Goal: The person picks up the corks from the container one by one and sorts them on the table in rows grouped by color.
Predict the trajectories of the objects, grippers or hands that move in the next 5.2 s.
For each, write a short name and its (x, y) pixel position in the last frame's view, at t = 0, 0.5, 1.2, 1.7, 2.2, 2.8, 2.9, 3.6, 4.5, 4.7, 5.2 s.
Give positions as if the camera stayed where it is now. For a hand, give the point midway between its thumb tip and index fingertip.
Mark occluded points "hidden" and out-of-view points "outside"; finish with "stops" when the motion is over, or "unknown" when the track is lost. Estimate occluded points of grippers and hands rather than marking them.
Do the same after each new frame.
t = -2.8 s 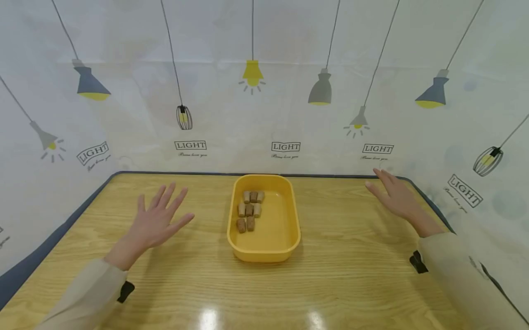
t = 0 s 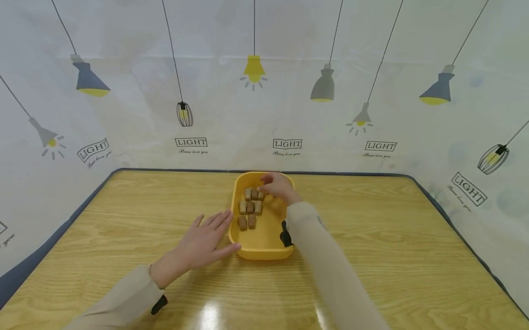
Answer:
light tan cork: (261, 195) (261, 194) (261, 194) (263, 182) (276, 171) (292, 180) (295, 181) (310, 193) (315, 198) stops
right hand: (260, 184) (262, 189) (265, 191) (264, 179) (275, 171) (291, 178) (294, 180) (309, 191) (313, 194) stops

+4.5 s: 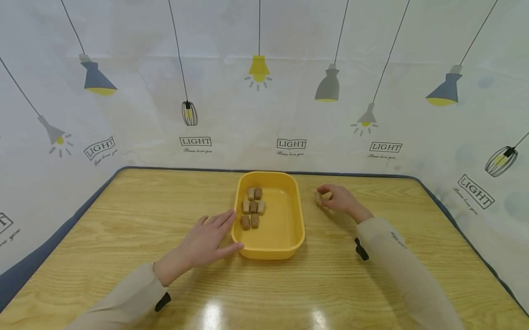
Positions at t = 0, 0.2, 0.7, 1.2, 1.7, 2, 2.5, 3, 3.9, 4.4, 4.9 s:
right hand: (316, 195) (317, 195) (316, 196) (316, 185) (296, 165) (277, 164) (254, 173) (254, 185) (251, 190) stops

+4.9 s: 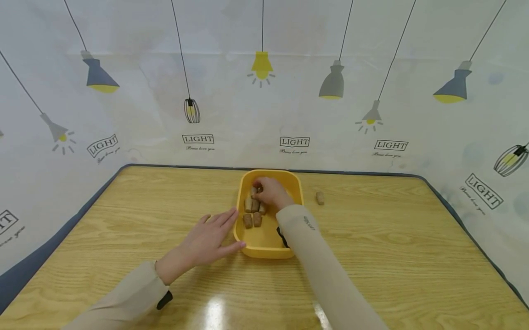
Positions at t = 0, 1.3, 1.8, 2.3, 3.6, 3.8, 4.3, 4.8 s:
light tan cork: (254, 192) (280, 173) (307, 179) (328, 186) (335, 198) stops
right hand: (255, 189) (280, 171) (306, 178) (327, 184) (333, 194) (332, 194) (333, 192) (325, 178)

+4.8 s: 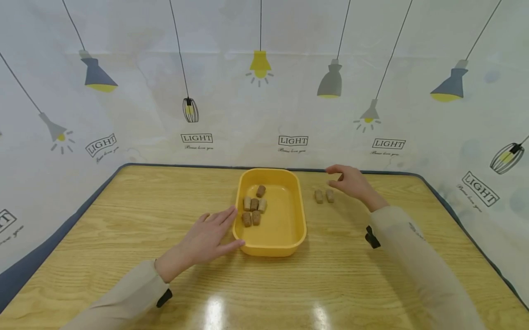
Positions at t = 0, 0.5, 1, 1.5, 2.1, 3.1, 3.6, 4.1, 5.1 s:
light tan cork: (262, 205) (262, 205) (262, 205) (262, 205) (262, 205) (263, 205) (264, 203) (274, 187) (305, 182)
right hand: (324, 176) (292, 170) (273, 169) (261, 179) (262, 193) (263, 204) (263, 201) (274, 186) (304, 180)

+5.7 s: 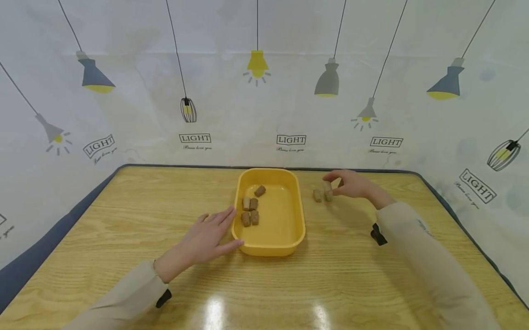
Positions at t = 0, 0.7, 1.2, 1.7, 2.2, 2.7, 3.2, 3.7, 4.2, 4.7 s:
light tan cork: (326, 186) (342, 195) stops
right hand: (325, 185) (337, 193) (338, 193) (338, 192) (338, 192) (340, 183) (323, 168) (301, 160) (279, 159) (259, 166)

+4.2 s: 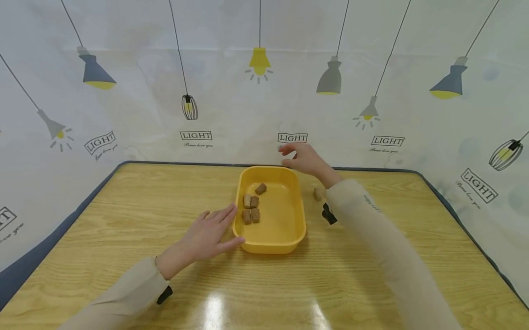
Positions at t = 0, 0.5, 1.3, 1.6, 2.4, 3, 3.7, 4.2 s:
light tan cork: (247, 201) (247, 201) (247, 201) (247, 201) (247, 200) (248, 199) (269, 172) (301, 167)
right hand: (281, 157) (260, 164) (249, 185) (250, 190) (249, 198) (249, 197) (269, 172) (298, 166)

